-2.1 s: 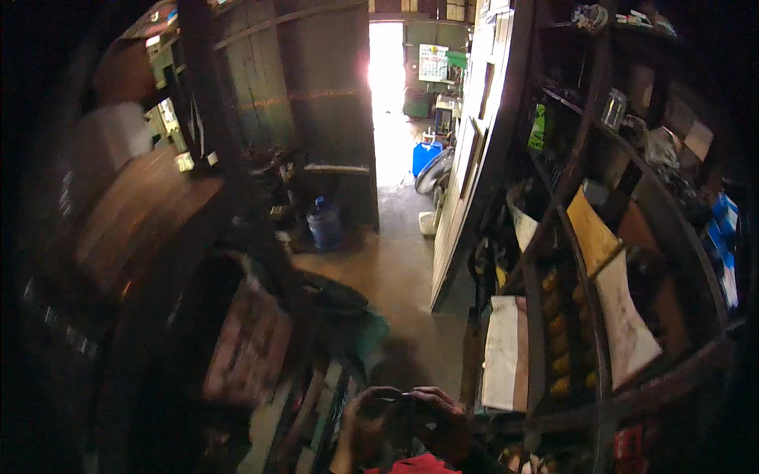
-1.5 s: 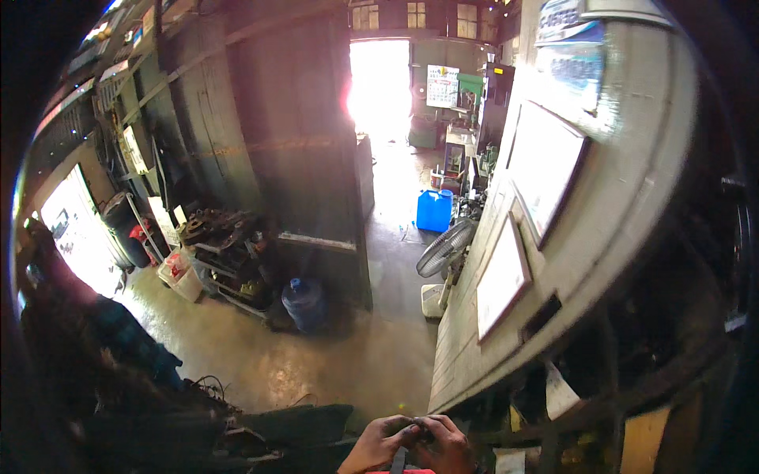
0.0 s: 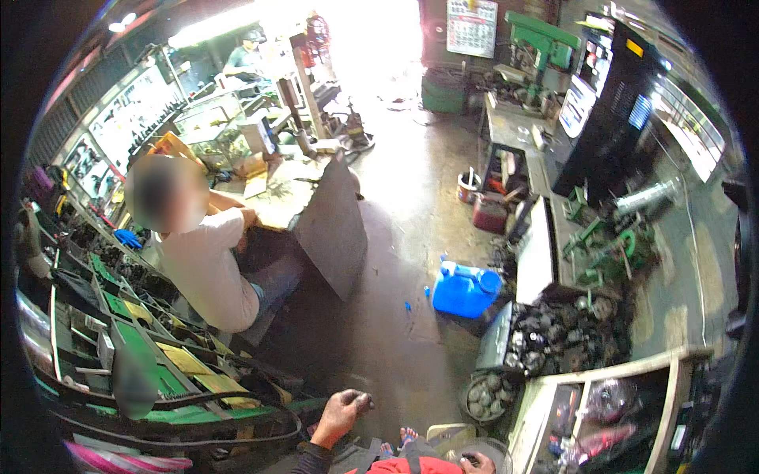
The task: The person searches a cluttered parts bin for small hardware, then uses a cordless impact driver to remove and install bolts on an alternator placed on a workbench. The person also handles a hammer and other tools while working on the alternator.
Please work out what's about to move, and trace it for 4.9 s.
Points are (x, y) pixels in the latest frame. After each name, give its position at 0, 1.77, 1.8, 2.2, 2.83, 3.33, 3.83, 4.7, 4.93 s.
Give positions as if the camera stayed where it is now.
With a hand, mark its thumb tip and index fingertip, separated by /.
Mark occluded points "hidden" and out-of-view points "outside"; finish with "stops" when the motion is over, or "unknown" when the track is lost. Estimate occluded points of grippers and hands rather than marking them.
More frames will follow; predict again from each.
silver flanged nut: hidden hidden hidden hidden hidden (356, 37) hidden hidden (265, 65)
left hand: (367, 397)/(370, 402) (405, 68)/(409, 74) (405, 68)/(409, 74) (390, 56)/(392, 61) (370, 47)/(371, 50) (338, 75)/(337, 78) (325, 79)/(325, 81) (308, 80)/(310, 81) (286, 88)/(288, 89)
right hand: (460, 459)/(463, 455) (404, 69)/(404, 67) (404, 69)/(405, 67) (390, 55)/(390, 54) (370, 44)/(370, 44) (353, 38)/(353, 38) (331, 41)/(331, 41) (284, 58)/(282, 60) (266, 65)/(264, 67)

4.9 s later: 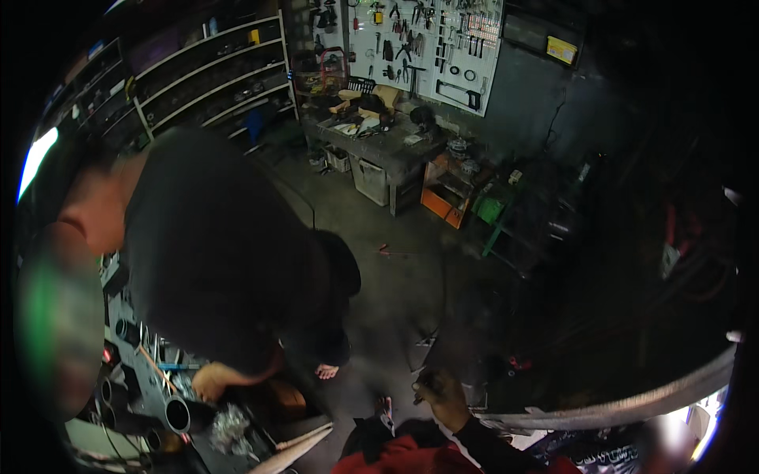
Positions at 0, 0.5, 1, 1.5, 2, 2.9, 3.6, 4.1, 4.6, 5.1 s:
silver flanged nut: (425, 382) (370, 216) (341, 159) (285, 155) (234, 145) (166, 153) (160, 171) (159, 169) (158, 167) hidden
left hand: (307, 423)/(308, 428) (293, 326)/(294, 332) (305, 303)/(309, 308) (276, 265)/(281, 268) (241, 227)/(246, 228) (157, 160)/(151, 159) (157, 167)/(152, 166) stops
right hand: (415, 386)/(420, 373) (366, 220)/(365, 214) (340, 162)/(338, 162) (283, 154)/(280, 157) (233, 145)/(231, 147) (167, 153)/(165, 154) (161, 171)/(158, 172) (158, 169)/(162, 173) (159, 165)/(159, 168) (157, 167)/(156, 170)

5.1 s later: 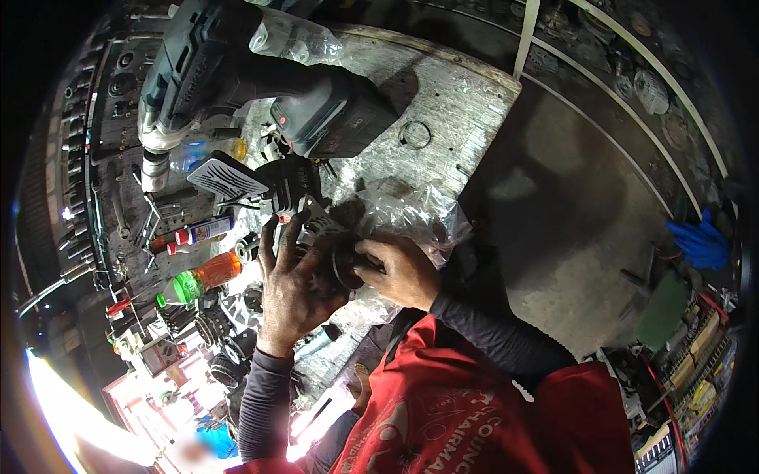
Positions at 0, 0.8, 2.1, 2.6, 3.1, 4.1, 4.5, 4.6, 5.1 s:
silver flanged nut: hidden hidden (395, 283) (368, 331) (358, 355) (345, 417) (333, 425) (336, 427) (381, 453)
dark steel nut: hidden hidden (412, 274) (394, 314) (379, 349) hidden hidden hidden hidden
left hand: (339, 289)/(335, 237) (342, 287)/(340, 238) (344, 291)/(334, 234) (363, 331)/(359, 318) (349, 355)/(364, 352) (342, 418)/(350, 416) (329, 427)/(337, 422) (332, 429)/(339, 424) (378, 453)/(384, 451)
right hand: (357, 271)/(358, 249) (365, 271)/(363, 243) (406, 292)/(393, 274) (394, 334)/(384, 301) (380, 359)/(365, 345) (346, 429)/(330, 422) (337, 430)/(319, 426) (341, 430)/(325, 423) (390, 453)/(382, 445)

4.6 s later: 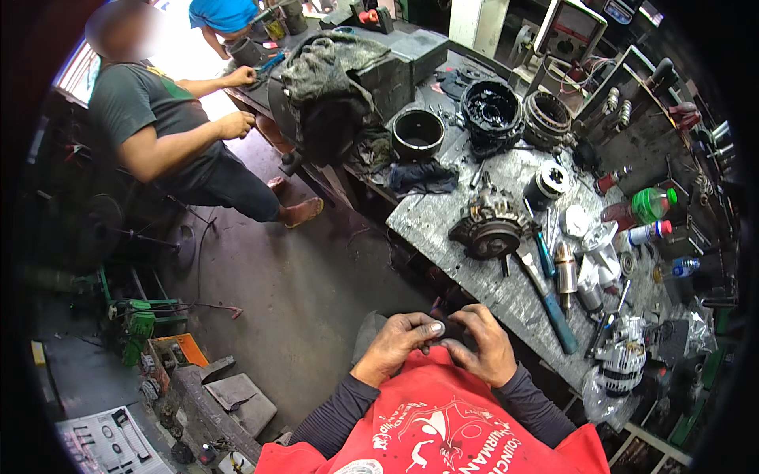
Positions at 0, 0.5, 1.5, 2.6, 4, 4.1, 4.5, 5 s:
silver flanged nut: (436, 328) (304, 336) (309, 331) (364, 368) (468, 452) (476, 452) hidden hidden
left hand: (438, 326)/(440, 332) (305, 334)/(308, 339) (311, 332)/(317, 334) (366, 372)/(360, 372) (471, 453)/(466, 453) (477, 453)/(471, 451) (458, 439)/(460, 432) (456, 461)/(456, 458)
right hand: (448, 346)/(456, 319) (363, 387)/(372, 371) (346, 377)/(354, 365) (369, 425)/(379, 418) (416, 473)/(416, 471) (414, 469)/(408, 467) outside outside

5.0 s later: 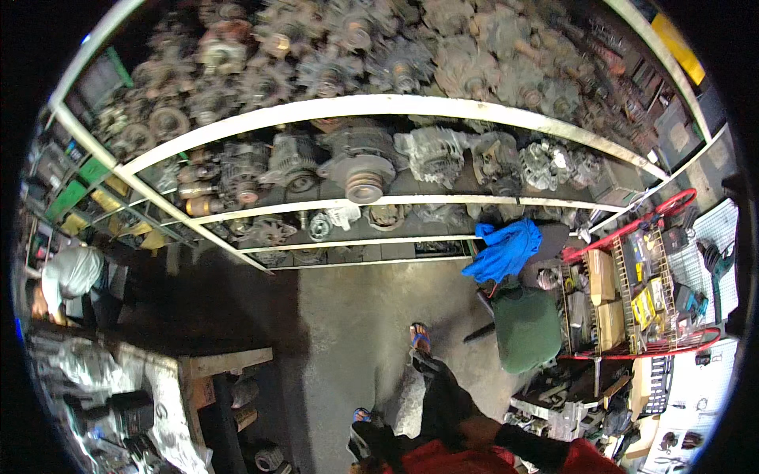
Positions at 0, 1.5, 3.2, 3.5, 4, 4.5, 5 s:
long tray of hardware: (439, 249) (429, 243) (379, 289) stops
left hand: (380, 465)/(379, 462) (341, 268)/(341, 266) (358, 342)/(361, 331) (351, 342)/(354, 334) stops
right hand: (461, 448)/(461, 442) (434, 270)/(437, 261) (401, 291)/(400, 277) (425, 296)/(423, 284) (456, 298)/(453, 288) (446, 298)/(442, 286) (440, 312)/(435, 302)

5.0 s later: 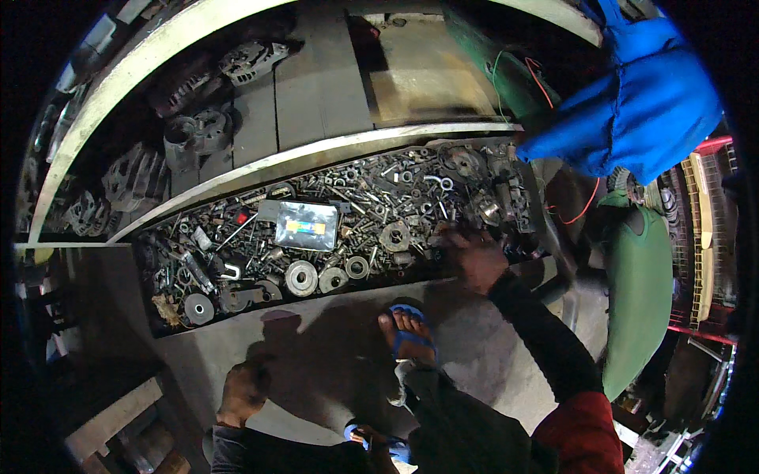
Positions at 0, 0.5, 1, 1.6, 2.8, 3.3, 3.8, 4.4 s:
plastic case with colorful label: (307, 225) (307, 225) (307, 225) (307, 225) (307, 225) (307, 225) (366, 184) (390, 177)
round silver pulley: (301, 278) (301, 278) (301, 278) (301, 278) (336, 236) hidden hidden (389, 218)
left hand: (268, 377)/(273, 362) (266, 375)/(275, 360) (265, 383)/(272, 369) (260, 399)/(265, 385) (257, 403)/(261, 388) (262, 407)/(266, 390) (259, 423)/(261, 402) (263, 426)/(264, 408)
right hand: (459, 270)/(445, 248) (461, 268)/(446, 249) (412, 240)/(404, 222) (414, 238)/(399, 221) (405, 236)/(373, 248) (326, 266)/(297, 247) (385, 237)/(368, 225) (286, 227)/(280, 198)

